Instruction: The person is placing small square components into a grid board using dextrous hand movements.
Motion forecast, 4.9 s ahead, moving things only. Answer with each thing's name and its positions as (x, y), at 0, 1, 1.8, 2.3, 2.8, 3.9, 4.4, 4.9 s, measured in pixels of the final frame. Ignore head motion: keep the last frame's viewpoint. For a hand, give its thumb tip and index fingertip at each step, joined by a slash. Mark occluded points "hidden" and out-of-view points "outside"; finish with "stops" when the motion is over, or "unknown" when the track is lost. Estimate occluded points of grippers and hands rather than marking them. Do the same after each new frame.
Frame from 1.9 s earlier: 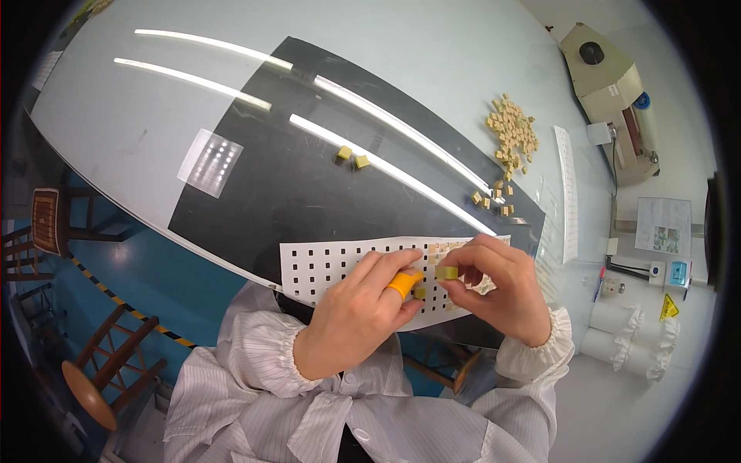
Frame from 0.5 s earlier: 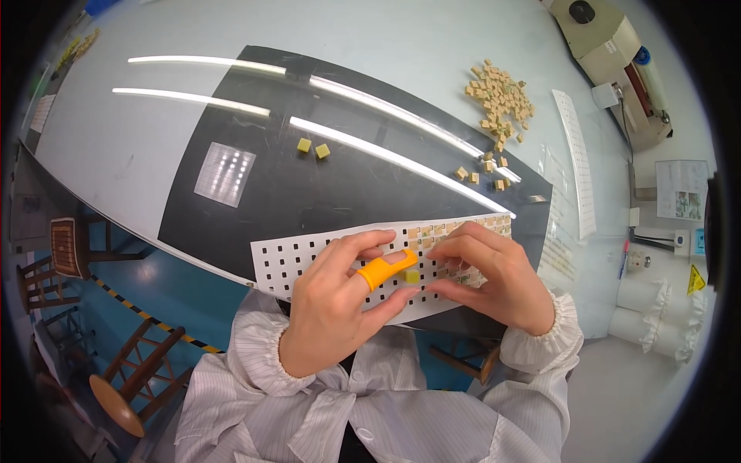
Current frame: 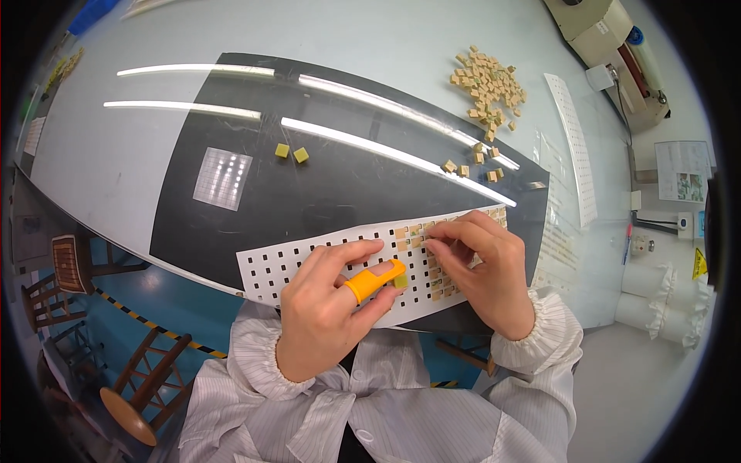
small tan square component: (418, 242) (410, 280) (408, 284) (405, 287) (404, 287) (402, 315) (418, 297) (431, 281)
right hand: (432, 250)/(433, 237) (419, 281)/(427, 278) (414, 282)/(420, 279) (411, 285)/(414, 284) (409, 286)/(414, 283) (416, 280)/(428, 271) (425, 295)/(430, 285) (438, 292)/(431, 277)

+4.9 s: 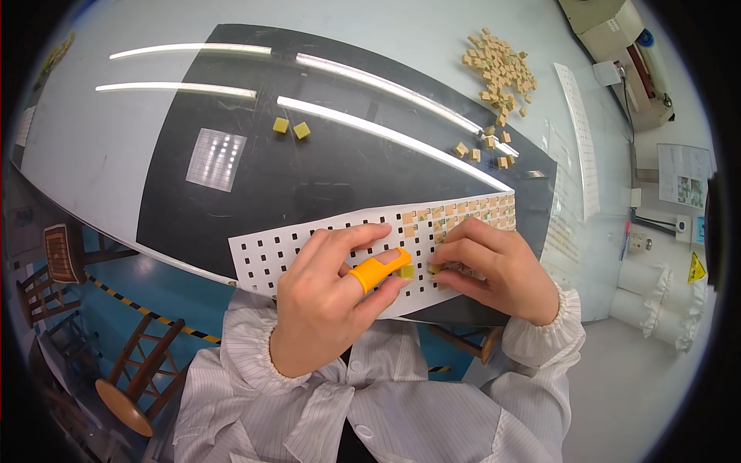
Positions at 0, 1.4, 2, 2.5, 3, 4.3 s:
small tan square component: (423, 214) (423, 216) (414, 274) (412, 274) (410, 276) hidden
right hand: (442, 280)/(436, 265) (433, 224)/(438, 214) (423, 273)/(427, 271) (420, 277)/(422, 275) (419, 277)/(422, 274) (415, 225)/(424, 216)

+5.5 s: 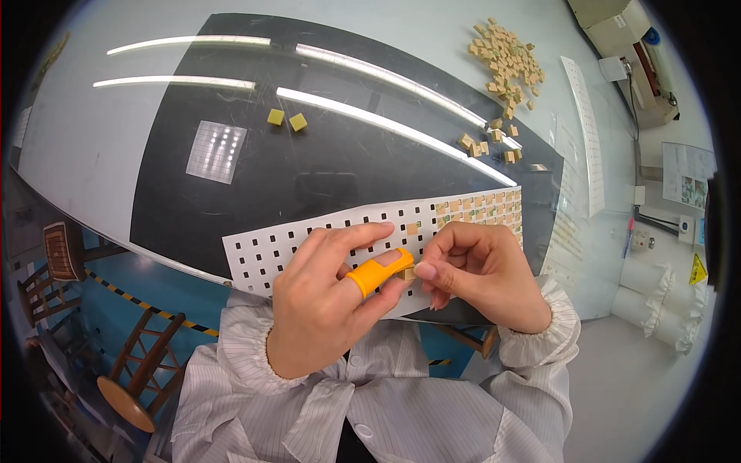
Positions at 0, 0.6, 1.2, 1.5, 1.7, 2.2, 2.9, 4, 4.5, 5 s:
white perforated sticker sheet: (374, 249) (373, 248) (374, 248) (374, 248) (374, 247) (375, 247) (373, 246) (376, 246) (380, 244) (389, 246)
small tan square component: (412, 228) (412, 228) (412, 228) (412, 229) (412, 228) (414, 228) (410, 274) hidden (487, 230) hidden
left hand: (394, 281)/(393, 256) (390, 281)/(394, 253) (392, 281)/(391, 252) (392, 280)/(392, 254) (393, 281)/(391, 254) (391, 279)/(391, 255) (385, 281)/(392, 253) (387, 280)/(392, 252) (379, 276)/(382, 251) (387, 279)/(398, 259)
right hand: (418, 271)/(424, 270) (409, 275)/(421, 263) (416, 274)/(425, 267) (423, 237)/(430, 223) (423, 239)/(430, 224) (423, 235)/(431, 226) (417, 269)/(422, 271) (403, 277)/(422, 276) (480, 233)/(488, 229) (513, 195)/(511, 168)

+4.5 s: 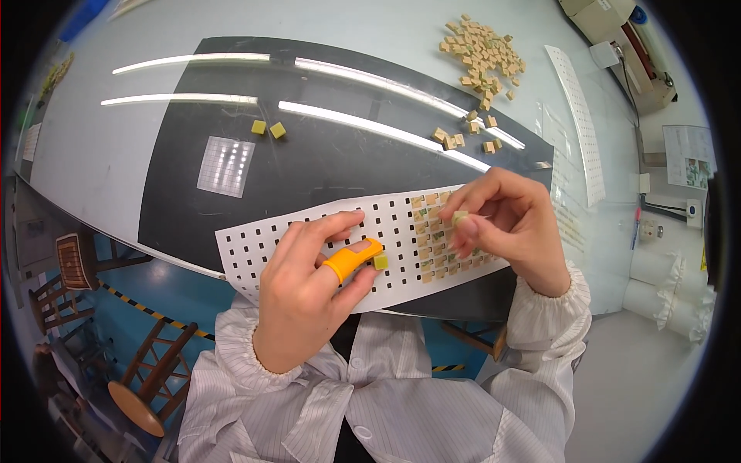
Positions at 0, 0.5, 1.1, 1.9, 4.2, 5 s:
yellow-green foam block: (381, 263) (392, 269) (396, 264) (392, 275) stops
small tan square component: (427, 277) (427, 277) (411, 268) (407, 274) (397, 277) (396, 275)
left hand: (363, 271)/(363, 246) (370, 273)/(377, 253) (376, 274)/(384, 247) (369, 280)/(381, 257) (374, 284)/(387, 264) (376, 282)/(389, 261)
right hand: (455, 222)/(464, 218) (490, 183)/(486, 157) (419, 275)/(424, 261) (417, 280)/(428, 272) (406, 276)/(413, 277) (404, 284)/(415, 267)

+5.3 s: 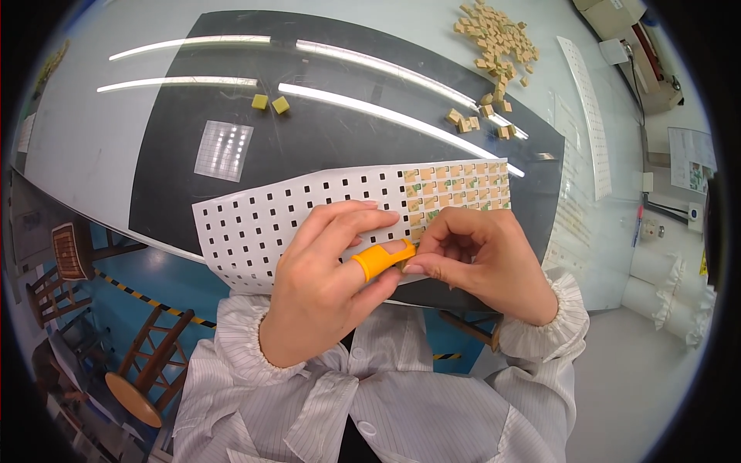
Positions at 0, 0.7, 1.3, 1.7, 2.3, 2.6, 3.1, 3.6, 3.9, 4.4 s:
small tan square component: hidden (436, 261) (410, 265) (409, 266) (436, 221) (449, 200) (467, 167) stops
small tan square component: hidden hidden hidden hidden hidden hidden (419, 248) (421, 257) (410, 262) (409, 262)
right hand: (412, 269)/(429, 262) (442, 265)/(453, 258) (417, 263)/(422, 270) (418, 260)/(423, 267) (409, 268)/(424, 266) (428, 265)/(437, 254) (428, 259)/(433, 244) (430, 252)/(438, 252) (416, 260)/(423, 266) (414, 258)/(423, 266)

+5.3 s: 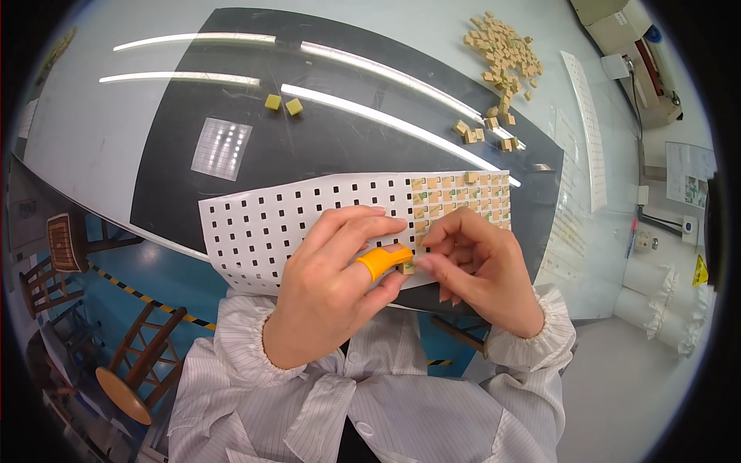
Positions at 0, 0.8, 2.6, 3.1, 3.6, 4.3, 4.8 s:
right hand: (421, 268)/(432, 256) (414, 278)/(422, 266) (419, 266)/(425, 269) (418, 266)/(423, 268) (414, 268)/(423, 267) (452, 216)/(459, 207) (382, 166)/(371, 137)

